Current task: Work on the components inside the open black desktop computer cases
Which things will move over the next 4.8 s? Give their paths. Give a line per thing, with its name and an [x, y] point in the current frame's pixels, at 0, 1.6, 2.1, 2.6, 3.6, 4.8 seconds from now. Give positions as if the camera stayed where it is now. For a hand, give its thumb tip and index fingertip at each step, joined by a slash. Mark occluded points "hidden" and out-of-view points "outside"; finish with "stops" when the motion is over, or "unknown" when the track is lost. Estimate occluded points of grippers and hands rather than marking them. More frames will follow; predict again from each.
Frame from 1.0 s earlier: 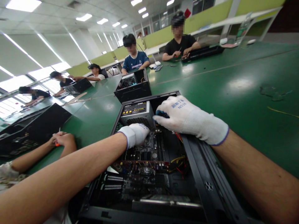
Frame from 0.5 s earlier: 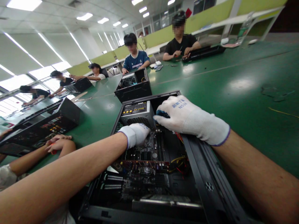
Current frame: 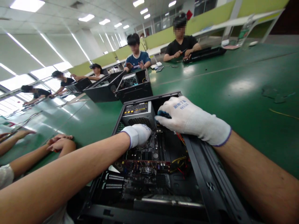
black computer case with dark motherboard: [153, 161] [151, 149] [122, 142] [86, 136] [50, 138] [50, 138]
black computer case with green motherboard: [135, 86] [135, 86] [135, 86] [135, 86] [133, 89] [131, 125]
left hand: [147, 143]/[151, 134] [148, 140]/[144, 142] [92, 183]/[105, 170] [35, 178]/[38, 166] [80, 153]/[86, 148] [113, 132]/[117, 130]
right hand: [157, 118]/[163, 116] [202, 150]/[201, 123] [153, 134]/[155, 112] [92, 125]/[110, 113] [138, 93]/[140, 85] [143, 143]/[157, 142]

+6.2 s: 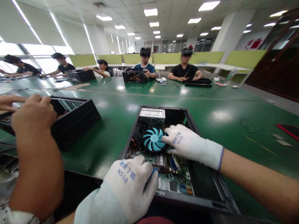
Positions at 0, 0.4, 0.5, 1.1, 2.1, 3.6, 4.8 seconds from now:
CPU cooler with teal fan: [154, 139] [153, 139] [155, 139] [172, 131] [172, 120] [168, 122] [165, 122]
right hand: [169, 151]/[165, 141] [164, 144]/[165, 145] [166, 144]/[166, 144] [179, 131]/[184, 132] [172, 124]/[176, 123] [171, 133]/[177, 128] [173, 133]/[176, 129]

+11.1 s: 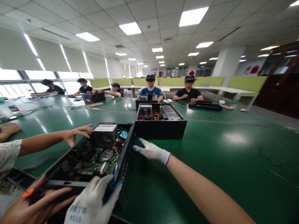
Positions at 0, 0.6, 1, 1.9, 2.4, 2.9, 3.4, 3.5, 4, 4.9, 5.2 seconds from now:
black computer case with green motherboard: [96, 159] [73, 136] stops
large black computer case with blue motherboard: [160, 120] [159, 120] [161, 126] [186, 162] [188, 183] [187, 184] [187, 184] [186, 183] [187, 184] stops
CPU cooler with black fan: hidden hidden hidden [160, 154] [160, 154] [160, 154] [156, 155] [155, 155] [182, 158] [186, 162] [187, 162]
left hand: [117, 185]/[117, 173] [138, 180]/[137, 172] [144, 184]/[142, 174] [149, 188]/[146, 184] [99, 190]/[82, 209] [108, 205]/[87, 206] [130, 200]/[110, 223] [144, 222]/outside outside [169, 190]/[170, 182] [170, 157]/[169, 152]
right hand: [135, 145]/[139, 137] [165, 125]/[168, 119] [169, 132]/[169, 128] [212, 211]/[209, 197] unknown

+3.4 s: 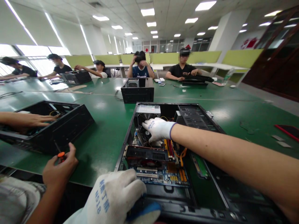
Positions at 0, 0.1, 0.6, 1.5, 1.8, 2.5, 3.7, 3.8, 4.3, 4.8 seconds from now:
CPU cooler with black fan: [144, 134] [144, 134] [170, 135] [174, 138] stops
left hand: [114, 179]/[95, 200] [129, 195]/[121, 206] [151, 205]/[147, 199] [150, 169]/[152, 161] [157, 135]/[157, 131] [156, 145]/[159, 137] stops
right hand: [150, 142]/[145, 127] [149, 141]/[145, 129] [174, 141]/[173, 132] [173, 146]/[170, 132] [168, 129]/[171, 124] [168, 123]/[171, 118] [168, 124]/[171, 119] stops

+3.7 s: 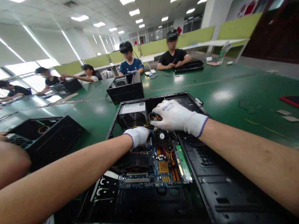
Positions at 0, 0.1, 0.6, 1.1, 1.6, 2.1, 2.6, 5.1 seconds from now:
right hand: [151, 123]/[155, 116] [151, 122]/[155, 116] [151, 123]/[156, 116] [151, 124]/[155, 117] [150, 125]/[155, 118] [151, 125]/[155, 118] [151, 125]/[155, 118] [120, 102]/[123, 96]

